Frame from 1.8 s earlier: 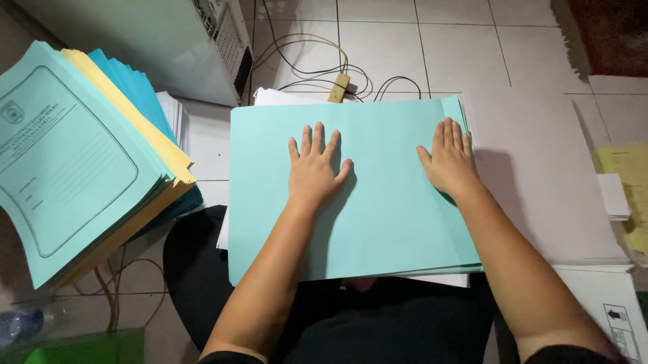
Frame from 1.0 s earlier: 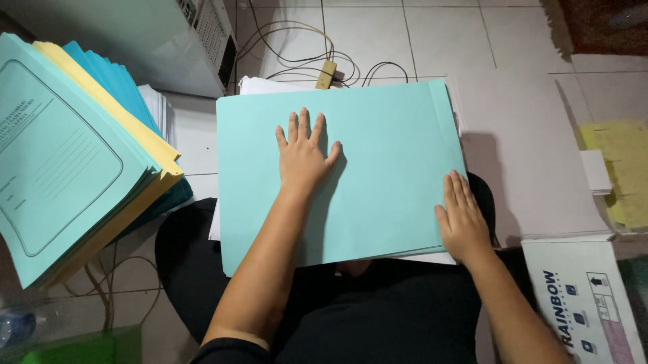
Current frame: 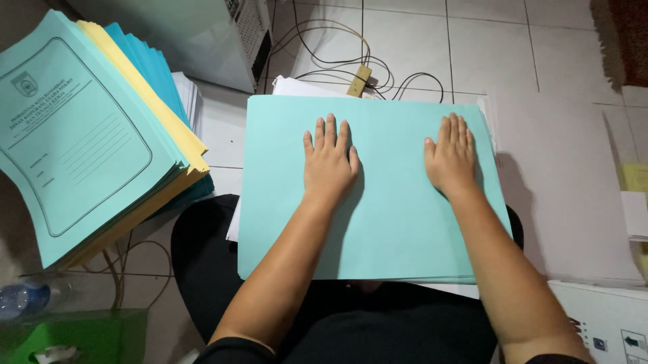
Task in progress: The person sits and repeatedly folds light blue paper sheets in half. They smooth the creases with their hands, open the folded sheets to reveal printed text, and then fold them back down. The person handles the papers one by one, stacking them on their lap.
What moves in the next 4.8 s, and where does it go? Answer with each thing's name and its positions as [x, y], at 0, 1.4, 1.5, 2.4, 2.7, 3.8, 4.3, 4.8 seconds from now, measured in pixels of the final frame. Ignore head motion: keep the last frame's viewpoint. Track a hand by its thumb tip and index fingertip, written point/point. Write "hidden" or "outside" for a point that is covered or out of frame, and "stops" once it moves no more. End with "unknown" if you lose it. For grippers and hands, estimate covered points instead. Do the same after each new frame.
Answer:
stack of opened light blue paper folders: [372, 188] [372, 188] [372, 188] [372, 188] [372, 188] [385, 191] [404, 175] [438, 162]
left hand: [352, 150]/[344, 123] [345, 152]/[340, 122] [345, 153]/[339, 123] [382, 119]/[370, 94] [319, 151]/[305, 128] [261, 153]/[254, 155] [235, 147]/[229, 141] [261, 179]/[216, 145]
right hand: [428, 141]/[446, 120] [456, 157]/[473, 138] [451, 185]/[469, 162] [445, 192]/[467, 168] [462, 186]/[483, 166] [495, 180]/[492, 176] [564, 185]/[569, 169] [599, 218]/[596, 197]

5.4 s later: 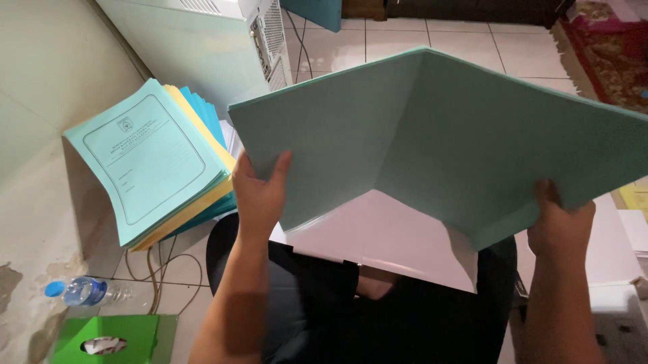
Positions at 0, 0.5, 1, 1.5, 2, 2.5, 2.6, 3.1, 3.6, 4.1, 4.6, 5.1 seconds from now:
stack of opened light blue paper folders: [410, 131] [410, 146] [389, 187] [381, 195] [387, 197] stops
left hand: [286, 152]/[272, 139] [288, 185]/[280, 173] [296, 169]/[291, 164] [299, 178]/[288, 174] [304, 179]/[285, 173] [304, 178]/[278, 170] [299, 177]/[272, 171] [365, 168]/[364, 155] [362, 169]/[361, 151] [360, 169]/[359, 150] [355, 171]/[356, 148] [352, 172]/[352, 151]
right hand: [543, 181]/[544, 175] [514, 204]/[549, 184] [484, 194]/[479, 188] [461, 212]/[484, 176] [373, 154]/[387, 138] [429, 161]/[455, 152] [430, 161]/[455, 152] [431, 163]/[455, 153] [379, 174]/[381, 153] [364, 159]/[366, 137] [360, 230]/[371, 200] [357, 154]/[367, 133]

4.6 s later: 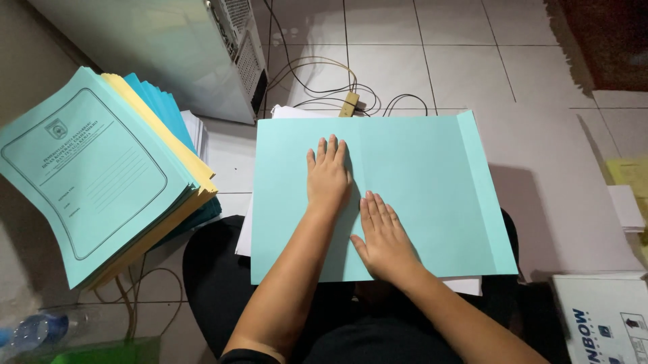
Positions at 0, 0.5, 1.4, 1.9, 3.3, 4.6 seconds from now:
left hand: [342, 169]/[342, 142] [339, 169]/[337, 146] [334, 167]/[331, 145] [337, 167]/[331, 146] [377, 131]/[362, 112] [194, 197]/[169, 180]
right hand: [353, 238]/[363, 203] [344, 149]/[353, 124] [440, 192]/[463, 174] [407, 132]/[424, 116] [396, 181]/[406, 159] [270, 256]/[261, 216]

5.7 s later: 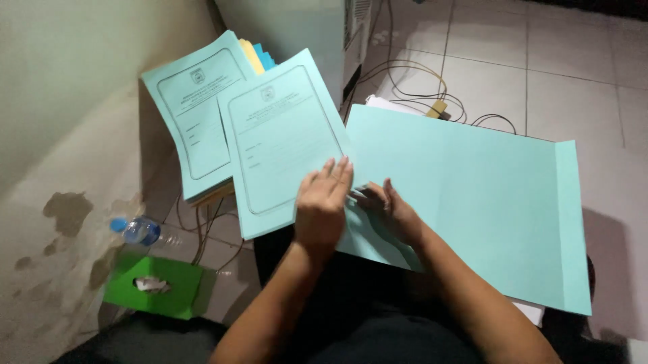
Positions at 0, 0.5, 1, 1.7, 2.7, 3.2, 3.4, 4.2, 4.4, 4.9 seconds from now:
light blue printed paper folder: [283, 142] [460, 207] [444, 202] [440, 199] stops
left hand: [344, 180]/[353, 164] [455, 210]/[467, 200] [437, 198]/[442, 177] [439, 213]/[442, 183] [438, 215]/[441, 183] [438, 215]/[441, 184] [442, 217]/[442, 182] [428, 195]/[440, 183] [426, 192]/[441, 185] [321, 138]/[353, 125]
right hand: [386, 179]/[352, 185] [564, 253]/[578, 221] [549, 239]/[570, 206] [543, 240]/[568, 209] [553, 249]/[566, 218] [560, 248]/[570, 219] [556, 250]/[564, 221] [541, 213]/[526, 209] [466, 209]/[469, 197] [428, 220]/[437, 195]

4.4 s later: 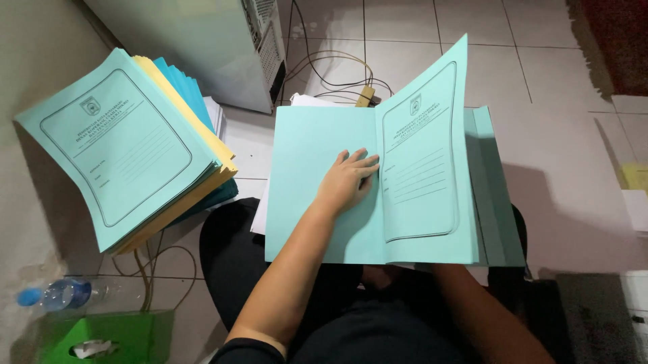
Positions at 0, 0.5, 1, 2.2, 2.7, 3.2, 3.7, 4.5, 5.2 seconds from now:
left hand: [368, 178]/[380, 168] [235, 150]/[274, 127] [372, 157]/[370, 143] [365, 159]/[369, 136] [374, 163]/[374, 143] [377, 162]/[375, 141] [377, 157]/[364, 133] [374, 154]/[360, 131] [358, 151]/[349, 129]
right hand: [403, 189]/[406, 176] [374, 205]/[378, 179] [386, 204]/[380, 180] [369, 200]/[373, 168] [437, 208]/[461, 186] [456, 148]/[478, 133] [463, 211]/[478, 188] [447, 129]/[457, 122] [399, 253]/[415, 215]

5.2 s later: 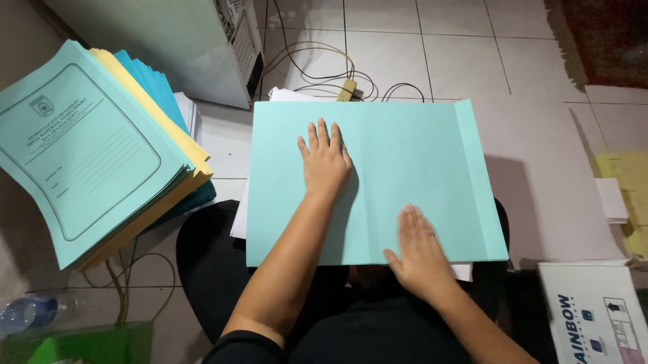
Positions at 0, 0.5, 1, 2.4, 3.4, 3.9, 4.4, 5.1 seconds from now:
left hand: [342, 148]/[333, 124] [339, 152]/[333, 128] [337, 153]/[333, 126] [351, 154]/[345, 131] [377, 137]/[361, 113] [334, 209]/[340, 194] [192, 169]/[180, 147] [190, 166]/[174, 144]
right hand: [386, 251]/[402, 212] [343, 136]/[348, 112] [406, 145]/[416, 124] [399, 164]/[410, 144] [399, 163]/[410, 142] [334, 208]/[335, 166] [290, 222]/[291, 186] [289, 221]/[289, 185]

